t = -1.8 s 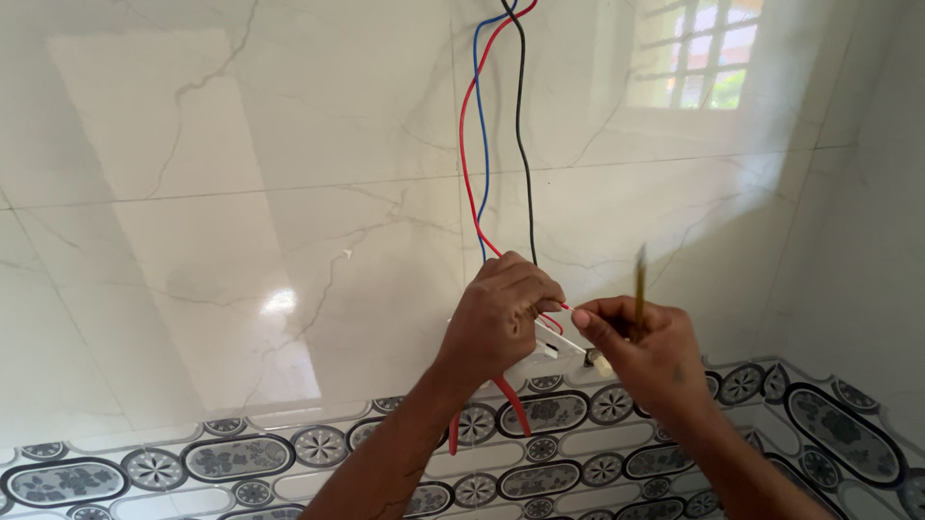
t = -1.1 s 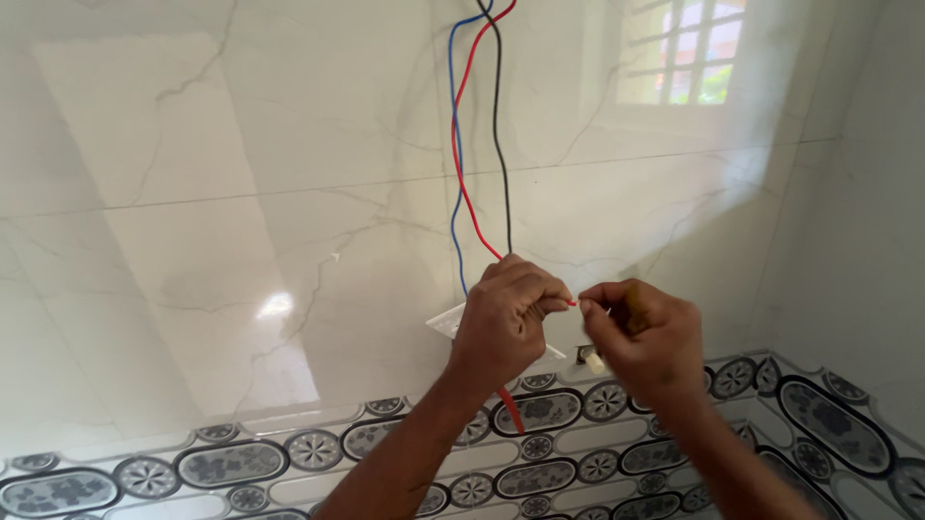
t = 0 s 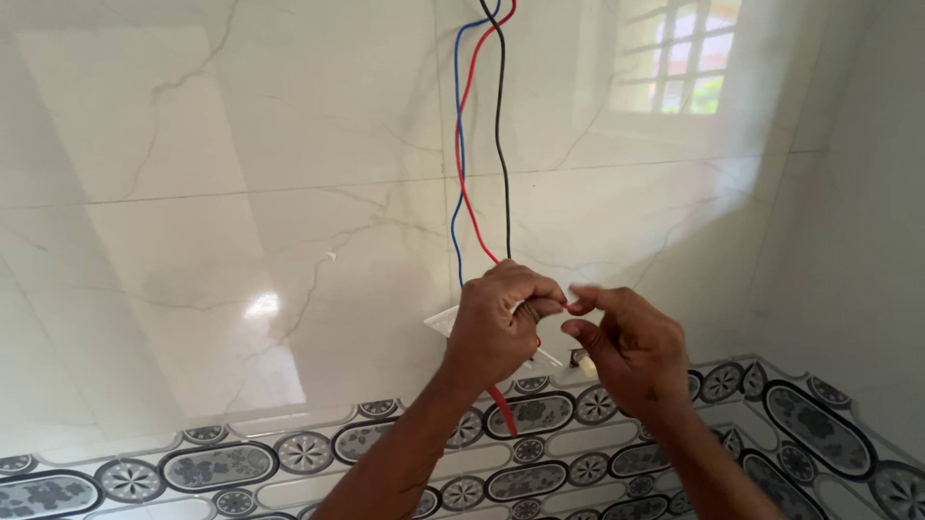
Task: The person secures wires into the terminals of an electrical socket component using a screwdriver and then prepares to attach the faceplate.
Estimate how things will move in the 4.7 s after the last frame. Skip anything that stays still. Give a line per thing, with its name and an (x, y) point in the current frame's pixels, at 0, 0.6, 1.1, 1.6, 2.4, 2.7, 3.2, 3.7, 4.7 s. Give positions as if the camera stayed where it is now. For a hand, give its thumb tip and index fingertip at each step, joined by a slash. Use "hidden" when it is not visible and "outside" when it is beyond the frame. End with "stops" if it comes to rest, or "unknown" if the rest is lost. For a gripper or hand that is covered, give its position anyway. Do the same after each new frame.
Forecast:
yellow screwdriver: (653, 302) (642, 284) (637, 293) (577, 315) (569, 332) (559, 342) (560, 340) (545, 330) (555, 328)
white socket and switch module: (445, 322) (445, 322) (500, 333) (483, 335) (447, 265) (451, 267) (454, 265) (457, 266) (465, 268)
long red wire: (460, 162) (457, 167) (423, 181) stops
left hand: (555, 300)/(559, 296) (551, 312)/(522, 278) (554, 328)/(460, 333) (502, 345)/(462, 321) (420, 275)/(457, 246) (434, 275)/(461, 245) (487, 293)/(471, 255) (476, 295)/(472, 257) (479, 301)/(478, 258)
right hand: (572, 318)/(574, 291) (572, 314)/(571, 312) (577, 317)/(582, 297) (597, 350)/(592, 324) (566, 341)/(576, 325) (557, 349)/(564, 332) (560, 354)/(562, 329) (547, 337)/(557, 337) (542, 334)/(554, 319)

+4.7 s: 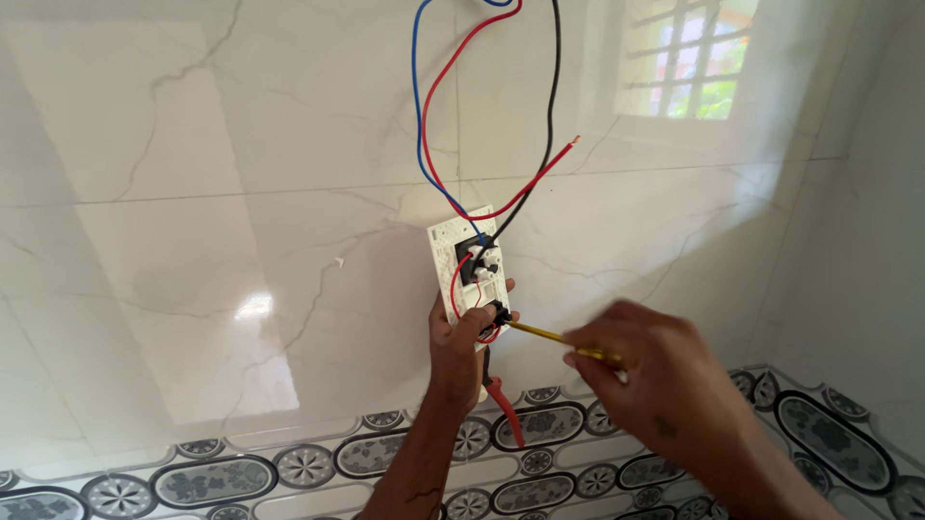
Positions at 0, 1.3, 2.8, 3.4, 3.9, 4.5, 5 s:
yellow screwdriver: (567, 341) (560, 342) (566, 344) (566, 347) (566, 350) (561, 352) (490, 250)
right hand: (554, 347)/(565, 331) (574, 349)/(583, 357) (546, 336)/(557, 327) (557, 354)/(566, 338) (547, 366)/(554, 336) (548, 365)/(555, 348) (537, 251)/(528, 232)

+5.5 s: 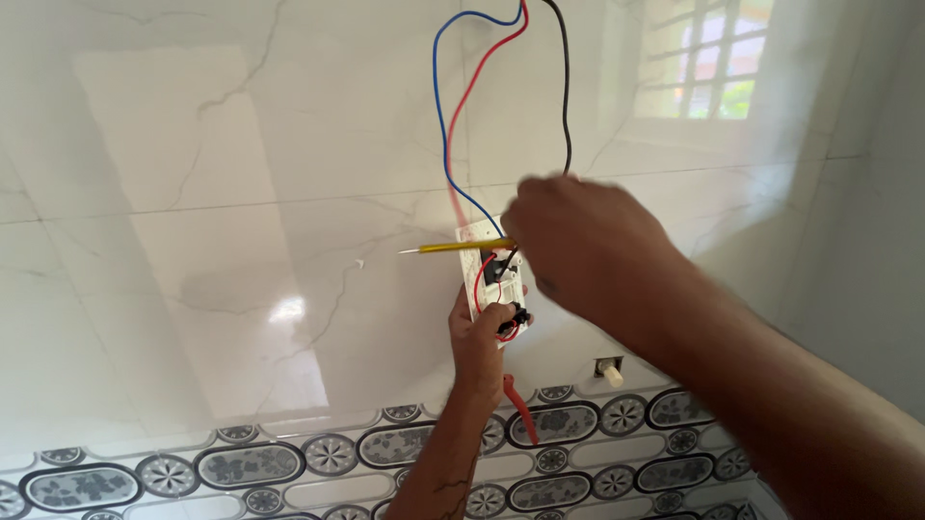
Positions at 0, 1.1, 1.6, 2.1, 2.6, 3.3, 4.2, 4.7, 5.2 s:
yellow screwdriver: (465, 246) (552, 269) (552, 250) (546, 255) (555, 257) (576, 339) (583, 301) (582, 305) (566, 312)
white socket and switch module: (494, 282) (515, 277) (514, 278) (520, 279) (519, 283) (467, 262) stops
long red wire: (449, 137) (467, 148) (462, 155) (487, 156) (507, 164) (432, 169) stops
left hand: (505, 309)/(504, 270) (508, 296)/(518, 291) (510, 298)/(521, 284) (513, 295)/(527, 285) (511, 300)/(526, 289) (466, 271)/(474, 254) (469, 272)/(470, 251) (473, 278)/(476, 257) (475, 280)/(478, 262)
right hand: (530, 249)/(522, 248) (538, 271)/(533, 252) (528, 280)/(535, 271) (533, 295)/(541, 299) (528, 298)/(530, 307) (575, 368)/(592, 344) (578, 310)/(588, 297) (567, 313)/(593, 301) (588, 317)/(609, 324)

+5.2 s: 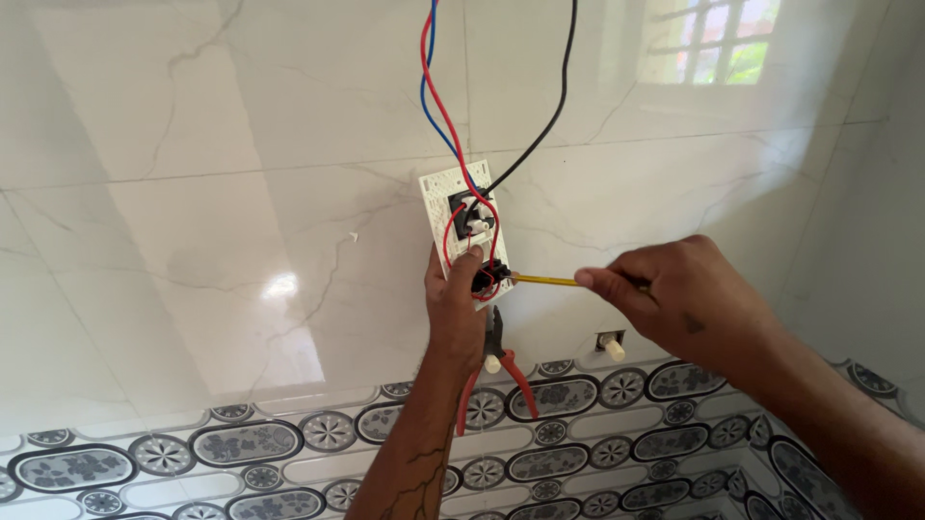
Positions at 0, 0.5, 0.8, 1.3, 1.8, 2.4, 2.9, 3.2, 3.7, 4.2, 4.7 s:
yellow screwdriver: (572, 282) (601, 252) (585, 262) (563, 262) (582, 274) (578, 268) (589, 265) (579, 269) (582, 269) (578, 273) (570, 278)
white socket and switch module: (468, 234) (484, 202) (473, 215) (470, 216) (471, 217) (475, 217) (478, 218) stops
left hand: (476, 250)/(478, 230) (440, 207)/(486, 191) (432, 220)/(475, 204) (430, 225)/(470, 208) (433, 228)/(471, 208) (435, 225)/(475, 207) (441, 228)/(476, 209) (441, 229)/(471, 207) (443, 231)/(477, 216) (442, 233)/(479, 220) (443, 235)/(473, 215)
right hand: (596, 287)/(617, 294) (584, 258)/(616, 238) (562, 271)/(595, 250) (587, 264)/(614, 276) (567, 276)/(591, 261) (585, 278)/(606, 280) (582, 279)/(597, 257) (601, 276)/(620, 289) (594, 282)/(614, 283) (595, 285)/(611, 289) (588, 292)/(599, 270)

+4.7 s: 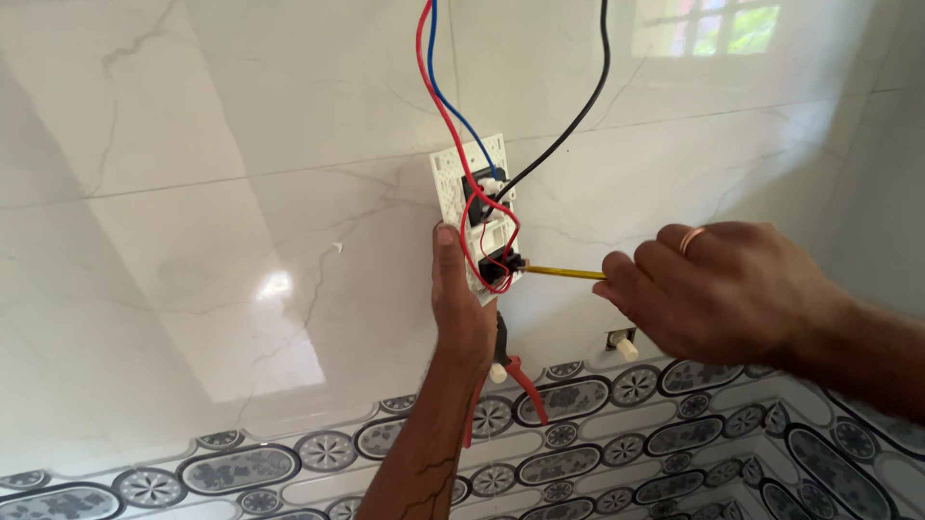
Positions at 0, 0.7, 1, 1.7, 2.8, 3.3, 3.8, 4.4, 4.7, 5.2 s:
yellow screwdriver: (585, 274) (589, 274) (595, 271) (587, 280) (803, 217) (905, 204) outside (555, 363) (550, 364) (625, 267)
white socket and switch module: (478, 218) (478, 220) (476, 219) (474, 226) (526, 276) (587, 290) (573, 282) (585, 272) (580, 273) (533, 250)
white faceplate: hidden hidden hidden hidden hidden hidden outside (598, 276) (590, 274) (581, 307)
left hand: (440, 233)/(471, 208) (439, 237)/(473, 213) (435, 236)/(474, 218) (432, 244)/(474, 221) (514, 287)/(495, 233) (592, 302)/(580, 275) (577, 293)/(567, 276) (550, 297)/(569, 286) (541, 300)/(550, 271) (549, 296)/(549, 269)
right hand: (606, 289)/(617, 264) (614, 295)/(623, 264) (596, 274)/(618, 278) (593, 284)/(613, 289) (854, 237)/(855, 218) unknown

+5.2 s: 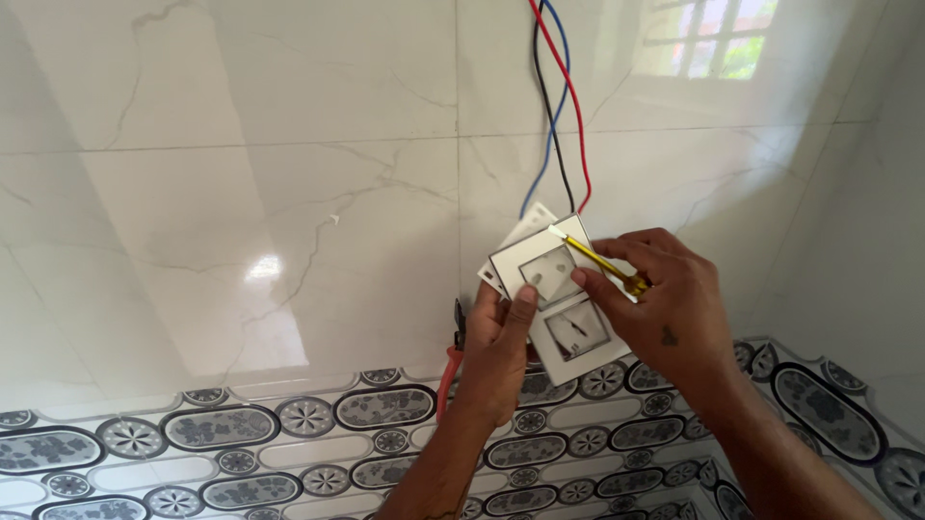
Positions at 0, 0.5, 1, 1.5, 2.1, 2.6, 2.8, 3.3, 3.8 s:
yellow screwdriver: (604, 264) (613, 228) (606, 227) (602, 200) (605, 257) (613, 267) (606, 277) (589, 313) (572, 339)
white socket and switch module: (520, 243) (562, 301) (545, 299) (545, 296) (518, 272) (525, 266) (524, 292) (507, 302) (518, 311)
white faceplate: (561, 299) (566, 301) (545, 299) (545, 298) (518, 272) (525, 266) (524, 292) (502, 311) (508, 321)
red-handled pliers: (458, 352) (458, 352) (458, 352) (458, 352) (458, 352) (458, 352) (458, 352) (472, 346) (451, 304)
left hand: (532, 286)/(535, 263) (531, 288)/(537, 270) (519, 288)/(525, 266) (524, 289)/(529, 272) (506, 297)/(499, 288) (516, 305)/(505, 301) (488, 326)/(459, 310) (487, 339)/(458, 333) (451, 311)/(448, 303)
right hand: (580, 273)/(596, 242) (578, 257)/(590, 254) (567, 270)/(574, 271) (556, 236)/(567, 242) (566, 288)/(573, 295) (572, 287)/(575, 292) (570, 296)/(571, 297) (543, 343)/(554, 313) (535, 373)/(535, 375)

